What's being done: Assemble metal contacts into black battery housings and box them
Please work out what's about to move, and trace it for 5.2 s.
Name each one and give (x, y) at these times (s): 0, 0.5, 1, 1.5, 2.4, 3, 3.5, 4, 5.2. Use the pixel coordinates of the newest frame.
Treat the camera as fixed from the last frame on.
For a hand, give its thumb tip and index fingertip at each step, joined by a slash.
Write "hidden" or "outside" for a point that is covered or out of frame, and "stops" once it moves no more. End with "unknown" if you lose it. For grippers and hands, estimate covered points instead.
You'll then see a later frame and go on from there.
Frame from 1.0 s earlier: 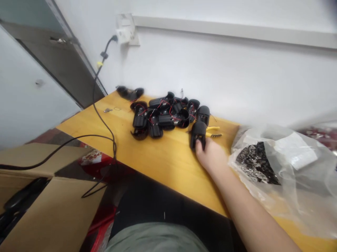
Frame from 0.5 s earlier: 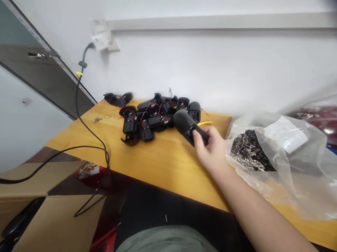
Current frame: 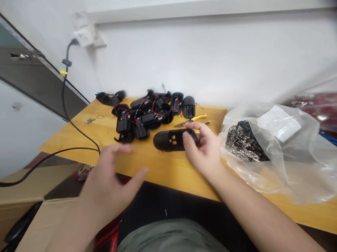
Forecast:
black battery housing: (175, 140) (170, 147) (168, 152) (171, 151) (177, 149) (171, 140) (165, 140) (168, 144) (178, 160)
left hand: (156, 163)/(141, 137) (181, 154)/(176, 136) (180, 156)/(176, 140) (177, 171)/(179, 146) (181, 164)/(174, 139) (177, 149)/(177, 143) (163, 138)/(169, 143) (164, 150)/(175, 143) (185, 180)/(178, 148)
right hand: (184, 134)/(185, 129) (179, 140)/(176, 137) (169, 150)/(177, 155) (176, 155)/(184, 162) (173, 148)/(176, 150) (178, 147)/(179, 150) (176, 151)/(179, 156) (175, 142)/(183, 158) (170, 157)/(182, 166)

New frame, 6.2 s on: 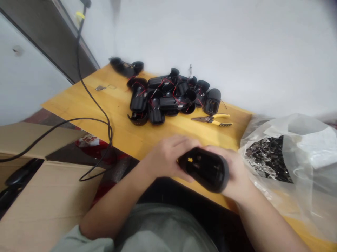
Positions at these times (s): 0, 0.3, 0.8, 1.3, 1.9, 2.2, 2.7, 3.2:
black battery housing: (204, 168) (201, 169) (193, 163) (196, 166) (194, 164) (195, 162) (187, 177) (182, 163)
left hand: (203, 181)/(201, 150) (202, 185)/(201, 148) (198, 182)/(198, 147) (201, 175)/(199, 147) (200, 173)/(200, 148) (200, 177)/(198, 146) (195, 202)/(203, 155) (196, 191)/(194, 144)
right hand: (203, 160)/(204, 170) (204, 160)/(207, 172) (205, 161)/(208, 176) (206, 161)/(203, 170) (201, 163)/(211, 179) (190, 167)/(199, 179) (190, 167)/(188, 178) (197, 153)/(193, 166)

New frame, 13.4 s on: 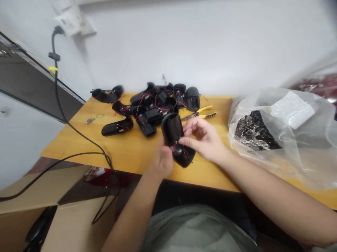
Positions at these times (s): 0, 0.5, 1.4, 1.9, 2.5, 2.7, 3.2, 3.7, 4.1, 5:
black battery housing: (177, 140) (182, 135) (182, 141) (180, 139) (192, 137) (188, 137) (185, 141) (189, 141) (192, 141) (173, 139)
left hand: (164, 149)/(179, 130) (169, 147)/(176, 126) (168, 147)/(180, 131) (165, 138)/(183, 130) (178, 145)/(187, 130) (167, 147)/(182, 130) (166, 144)/(183, 130) (171, 152)/(184, 131) (178, 154)/(186, 132) (160, 138)/(173, 128)
right hand: (178, 142)/(187, 133) (180, 142)/(179, 141) (182, 148)/(187, 153) (182, 147)/(190, 150) (187, 148)/(191, 151) (181, 148)/(183, 150) (183, 152)/(187, 155) (184, 153)/(189, 160) (186, 156)/(191, 165) (179, 149)/(184, 156)

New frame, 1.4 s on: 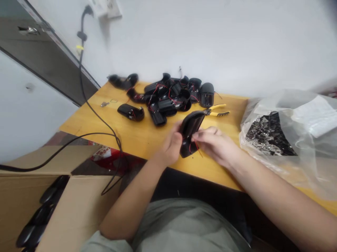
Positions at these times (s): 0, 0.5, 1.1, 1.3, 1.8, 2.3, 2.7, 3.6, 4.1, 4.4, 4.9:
black battery housing: (191, 134) (189, 131) (202, 131) (197, 130) (194, 134) (198, 133) (202, 134) (182, 131) (181, 133) (181, 134) (181, 130)
left hand: (180, 134)/(193, 121) (178, 125)/(195, 121) (188, 134)/(198, 122) (179, 134)/(194, 121) (178, 131)/(195, 121) (183, 139)/(197, 122) (188, 141)/(199, 123) (172, 125)/(185, 119) (169, 131)/(184, 125) (169, 132)/(183, 125) (169, 125)/(184, 119)
right hand: (193, 137)/(197, 142) (193, 136)/(200, 140) (196, 140)/(200, 143) (191, 138)/(192, 140) (194, 140)/(197, 145) (195, 142)/(198, 149) (196, 146)/(200, 155) (192, 136)/(194, 145) (187, 137)/(188, 143) (188, 135)/(189, 142) (194, 134)/(188, 134)

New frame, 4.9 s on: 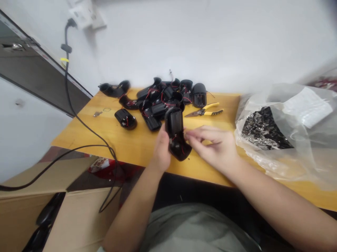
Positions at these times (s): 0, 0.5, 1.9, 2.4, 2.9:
black battery housing: (177, 133) (178, 134) (197, 152) (195, 151) (199, 151)
left hand: (163, 131)/(178, 122) (166, 134)/(179, 122) (194, 168)/(195, 140) (191, 168)/(193, 140) (193, 168)/(197, 140)
right hand: (188, 138)/(183, 137) (189, 141)/(183, 138) (194, 159)/(214, 163) (200, 152)/(211, 163) (204, 152)/(213, 162)

